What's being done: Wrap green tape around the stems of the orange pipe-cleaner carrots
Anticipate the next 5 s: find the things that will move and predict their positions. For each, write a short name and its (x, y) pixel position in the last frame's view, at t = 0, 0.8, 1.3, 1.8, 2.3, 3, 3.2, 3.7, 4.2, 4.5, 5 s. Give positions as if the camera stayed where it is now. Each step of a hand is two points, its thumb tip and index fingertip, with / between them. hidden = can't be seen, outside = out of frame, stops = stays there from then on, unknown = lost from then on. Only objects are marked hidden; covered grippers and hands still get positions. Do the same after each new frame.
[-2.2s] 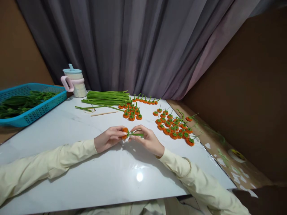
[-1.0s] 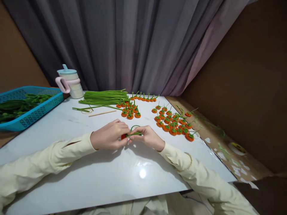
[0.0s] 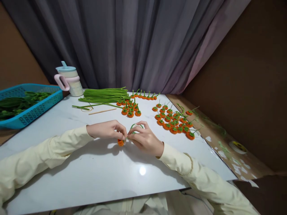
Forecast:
orange pipe-cleaner carrot with green stem: (122, 142) hidden hidden (124, 135) (126, 136) (121, 136) (120, 135) (122, 136) stops
left hand: (126, 139)/(126, 142) (127, 135)/(129, 139) (121, 137)/(123, 144) (123, 141)/(127, 137) (126, 135)/(127, 132) (118, 139)/(121, 131) (118, 139)/(122, 130) (118, 138)/(124, 133) (119, 139)/(123, 134) (119, 140)/(124, 135) (120, 140)/(125, 135)
right hand: (131, 137)/(128, 139) (130, 135)/(128, 137) (130, 141)/(127, 143) (129, 137)/(128, 139) (130, 135)/(129, 134) (126, 136)/(124, 129) (124, 136)/(127, 130) (123, 137)/(125, 135) stops

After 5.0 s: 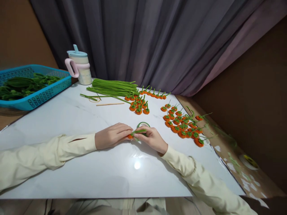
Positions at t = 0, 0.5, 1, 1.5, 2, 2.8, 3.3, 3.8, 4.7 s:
orange pipe-cleaner carrot with green stem: (132, 136) (131, 137) (130, 136) (130, 136) (130, 136) (129, 136) (129, 138) (130, 140) (130, 142)
left hand: (129, 138)/(135, 134) (129, 138)/(133, 137) (127, 137)/(132, 136) (127, 137)/(133, 136) (128, 133)/(130, 135) (130, 134)/(130, 136) (131, 135)/(130, 137) (131, 136)/(130, 139) (127, 141)/(132, 142)
right hand: (134, 135)/(133, 134) (135, 136)/(134, 133) (136, 135)/(133, 134) (134, 137)/(133, 135) (134, 138)/(134, 136) (134, 138)/(133, 137) (134, 138)/(133, 139) (134, 141)/(133, 143) (136, 143)/(134, 137)

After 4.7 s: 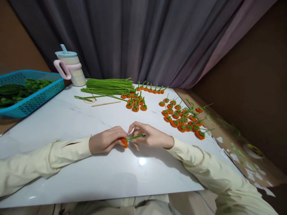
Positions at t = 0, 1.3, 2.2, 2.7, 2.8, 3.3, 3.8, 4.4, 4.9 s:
orange pipe-cleaner carrot with green stem: (126, 142) (127, 142) (126, 142) (125, 142) (125, 142) (125, 140) (124, 141) (125, 134) (125, 137)
roll of green floral tape: (139, 129) (139, 129) (139, 129) (139, 129) (139, 129) (139, 129) (139, 129) (137, 136) (135, 142)
left hand: (122, 141)/(128, 141) (123, 142)/(129, 141) (122, 141)/(129, 141) (122, 141)/(129, 141) (122, 141)/(129, 141) (121, 138)/(127, 140) (121, 139)/(127, 140) (124, 129)/(126, 132) (126, 137)/(129, 136)
right hand: (132, 141)/(129, 136) (134, 141)/(131, 142) (130, 143)/(129, 140) (129, 142)/(130, 141) (129, 142)/(130, 141) (130, 138)/(129, 139) (136, 144)/(128, 141) (130, 135)/(130, 135) (129, 137)/(129, 137)

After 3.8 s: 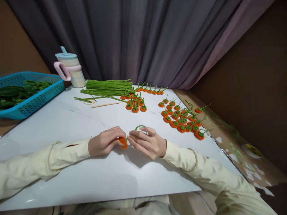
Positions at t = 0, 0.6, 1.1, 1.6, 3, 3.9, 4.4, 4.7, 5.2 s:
orange pipe-cleaner carrot with green stem: (124, 142) (125, 135) (124, 138) (125, 139) (123, 135) (125, 123) (123, 125) (122, 124) (119, 131)
roll of green floral tape: (141, 130) (137, 137) (134, 143) (135, 144) (135, 141) (139, 136) stops
left hand: (121, 140)/(127, 141) (124, 130)/(126, 133) (126, 138)/(129, 137) (125, 141)/(128, 141) (129, 140)/(126, 142) (125, 124)/(123, 128) (124, 126)/(125, 131) (123, 125)/(122, 129) (124, 129)/(123, 135)
right hand: (136, 145)/(127, 142) (130, 136)/(129, 136) (129, 138)/(129, 138) (129, 141)/(129, 140) (131, 136)/(129, 138) (124, 125)/(128, 123) (125, 128)/(128, 124) (125, 132)/(127, 126) (124, 131)/(124, 129)

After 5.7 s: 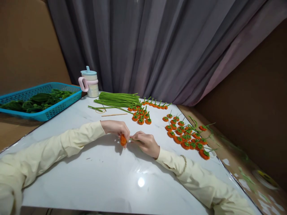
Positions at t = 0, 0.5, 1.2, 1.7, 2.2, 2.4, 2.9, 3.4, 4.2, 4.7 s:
orange pipe-cleaner carrot with green stem: (124, 140) (129, 138) (130, 142) (122, 147) (128, 141) (128, 140) (127, 140) (120, 148) hidden hidden
left hand: (129, 139)/(127, 143) (131, 138)/(127, 136) (126, 140)/(123, 145) (128, 147)/(124, 145) (130, 137)/(127, 139) (128, 137)/(125, 140) (125, 138)/(124, 142) (124, 146)/(123, 148) (122, 138)/(123, 145) (130, 136)/(130, 139)
right hand: (133, 141)/(130, 141) (133, 139)/(131, 142) (132, 144)/(128, 144) (133, 147)/(127, 146) (131, 140)/(130, 144) (131, 141)/(129, 144) (132, 142)/(128, 144) (132, 148)/(128, 148) (135, 142)/(129, 143) (134, 143)/(130, 145)

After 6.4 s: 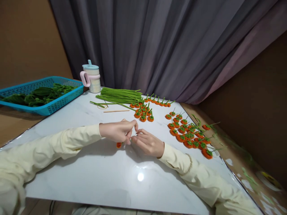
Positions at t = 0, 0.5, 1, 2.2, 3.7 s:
orange pipe-cleaner carrot with green stem: (120, 145) (129, 137) (125, 140) (134, 128) (127, 135)
left hand: (128, 141)/(136, 133) (128, 135)/(133, 134) (132, 136)/(140, 133) (132, 124)/(136, 126) (134, 132)/(130, 126)
right hand: (137, 142)/(130, 142) (137, 138)/(134, 141) (138, 139)/(133, 139) (136, 129)/(133, 133) (141, 136)/(135, 138)

